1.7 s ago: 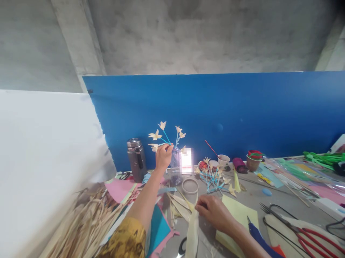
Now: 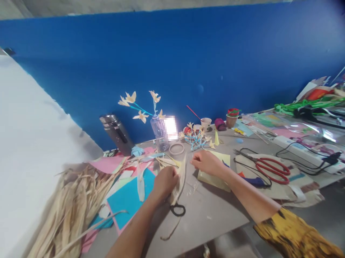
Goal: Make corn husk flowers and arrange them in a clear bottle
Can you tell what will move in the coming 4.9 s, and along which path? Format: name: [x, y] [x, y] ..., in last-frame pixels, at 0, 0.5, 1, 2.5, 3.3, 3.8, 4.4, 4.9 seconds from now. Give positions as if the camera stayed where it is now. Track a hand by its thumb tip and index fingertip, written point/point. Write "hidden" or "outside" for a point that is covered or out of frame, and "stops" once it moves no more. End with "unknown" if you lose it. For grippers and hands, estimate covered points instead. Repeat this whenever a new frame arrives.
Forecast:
long pale corn husk: [179, 181] [175, 173] [178, 180] [181, 187] [183, 182] [176, 177] [174, 166] [175, 163]
left hand: [177, 176]/[175, 180] [173, 165]/[172, 170] [173, 163]/[175, 168] [174, 163]/[176, 170] [182, 167]/[180, 175] [172, 162]/[171, 172] [177, 165]/[177, 168] [174, 163]/[174, 169]
right hand: [193, 163]/[196, 169] [178, 159]/[180, 165] [176, 162]/[178, 170] [177, 163]/[178, 167] [181, 157]/[182, 161] [176, 162]/[179, 169] [187, 149]/[189, 156] [178, 162]/[180, 168]

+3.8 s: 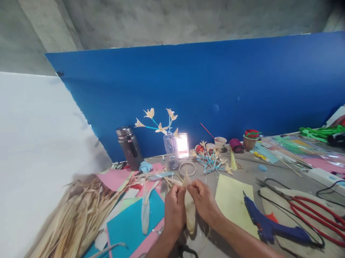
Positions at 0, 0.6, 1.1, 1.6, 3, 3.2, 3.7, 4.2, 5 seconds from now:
long pale corn husk: [189, 205] [186, 189] [187, 186] [180, 191] [166, 188] [166, 195] [153, 212] [173, 236] outside
black-handled scissors: [185, 249] [185, 249] [185, 249] [185, 249] [185, 249] [187, 242] [201, 207] [202, 218] [207, 225]
left hand: [185, 184]/[183, 197] [190, 189]/[190, 193] [187, 187]/[186, 194] [180, 181]/[177, 188] [174, 186]/[171, 183] [175, 192]/[172, 189] [161, 203]/[159, 205] [182, 219]/[179, 204] [196, 227]/[195, 233]
right hand: [189, 185]/[192, 195] [202, 171]/[203, 179] [191, 186]/[193, 193] [187, 195]/[189, 201] [214, 208]/[212, 210] [192, 227]/[191, 225] [209, 200]/[207, 202] [209, 225]/[199, 222] [196, 235]/[203, 231]

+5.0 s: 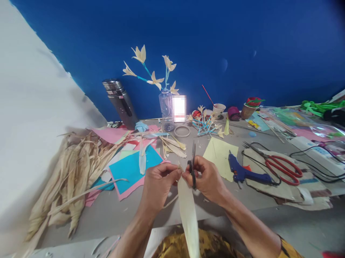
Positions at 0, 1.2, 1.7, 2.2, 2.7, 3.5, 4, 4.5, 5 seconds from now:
long pale corn husk: [188, 214] [175, 209] [174, 207] [167, 199] [160, 204] [144, 215] [145, 220] [172, 219] [186, 199]
black-handled scissors: [193, 167] [200, 161] [201, 161] [203, 177] [208, 188] [214, 200] [210, 203] [208, 173] [216, 164]
right hand: [183, 175]/[189, 173] [190, 170]/[194, 166] [189, 170]/[193, 164] [197, 186]/[196, 181] [205, 206]/[217, 201] [215, 221]/[235, 203] [212, 227]/[231, 207] [191, 187]/[192, 177] [204, 177]/[200, 170]

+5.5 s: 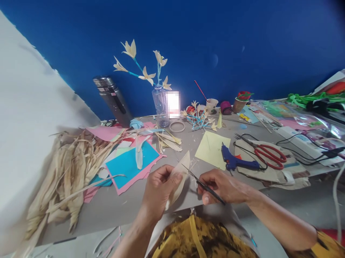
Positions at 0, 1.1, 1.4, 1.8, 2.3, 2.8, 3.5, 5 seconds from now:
long pale corn husk: [178, 181] [171, 187] [174, 186] [171, 161] [166, 146] [159, 145] stops
black-handled scissors: [201, 183] [192, 171] [196, 164] [196, 166] [195, 167] [197, 167] [197, 151] [201, 150]
small corn husk piece: hidden hidden [172, 163] [172, 163] [172, 163] [171, 159] [182, 159] [180, 152]
left hand: [182, 173]/[175, 180] [167, 150]/[170, 158] [178, 185]/[174, 175] [167, 155]/[170, 159] [168, 153]/[172, 155] [168, 160]/[169, 163] [186, 157]/[182, 158] [185, 153]/[177, 158]
right hand: [199, 203]/[203, 198] [186, 181]/[203, 183] [189, 172]/[206, 175] [190, 173]/[205, 178] [190, 175]/[205, 179] [191, 174]/[201, 179] [187, 158]/[190, 157] [191, 156]/[193, 155]

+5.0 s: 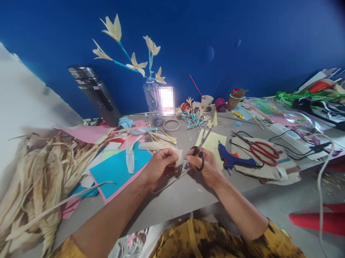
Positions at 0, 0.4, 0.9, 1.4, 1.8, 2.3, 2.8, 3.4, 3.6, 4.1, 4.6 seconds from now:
black-handled scissors: [199, 150] [198, 149] [199, 148] [198, 148] [196, 150] [180, 168] [181, 166] [195, 148] [198, 145] [194, 148] [184, 172]
small corn husk piece: [178, 156] [183, 157] [181, 157] [182, 158] [179, 161] [163, 148] [163, 149] [176, 157] [180, 160] [180, 158] [167, 145]
left hand: [182, 155]/[173, 161] [185, 158]/[176, 163] [180, 157]/[174, 162] [183, 159]/[176, 164] [184, 160]/[177, 160] [172, 147]/[165, 150] [173, 148]/[166, 154] [180, 156]/[174, 158] [182, 160]/[175, 162] [182, 161]/[177, 162] [173, 151]/[167, 152]
right hand: [189, 157]/[190, 155] [189, 156]/[192, 153] [185, 156]/[190, 154] [186, 157]/[190, 154] [184, 156]/[186, 158] [173, 177]/[176, 181] [172, 174]/[187, 184] [182, 156]/[184, 152] [188, 154]/[189, 152] [183, 157]/[185, 155] [175, 182]/[181, 184]

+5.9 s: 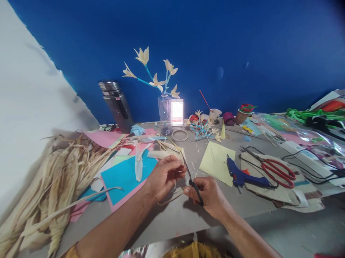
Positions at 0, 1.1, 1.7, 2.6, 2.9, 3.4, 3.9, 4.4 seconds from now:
black-handled scissors: [192, 183] [200, 164] [199, 164] [189, 152] [191, 149] [190, 149] [181, 163] [180, 164]
small corn husk piece: [182, 158] [188, 174] [188, 171] [178, 158] [180, 156] [181, 158] [170, 153] [169, 153]
left hand: [184, 164]/[177, 165] [193, 171]/[187, 175] [191, 170]/[187, 172] [177, 154]/[174, 160] [184, 156]/[183, 159] [183, 157]/[177, 162] [172, 155]/[167, 156] [169, 151]/[165, 155]
right hand: [179, 191]/[196, 201] [188, 175]/[191, 171] [189, 174]/[192, 171] [184, 160]/[184, 157] [181, 155]/[184, 157] [180, 158]/[184, 159] [178, 168]/[182, 179] [178, 171]/[183, 181]

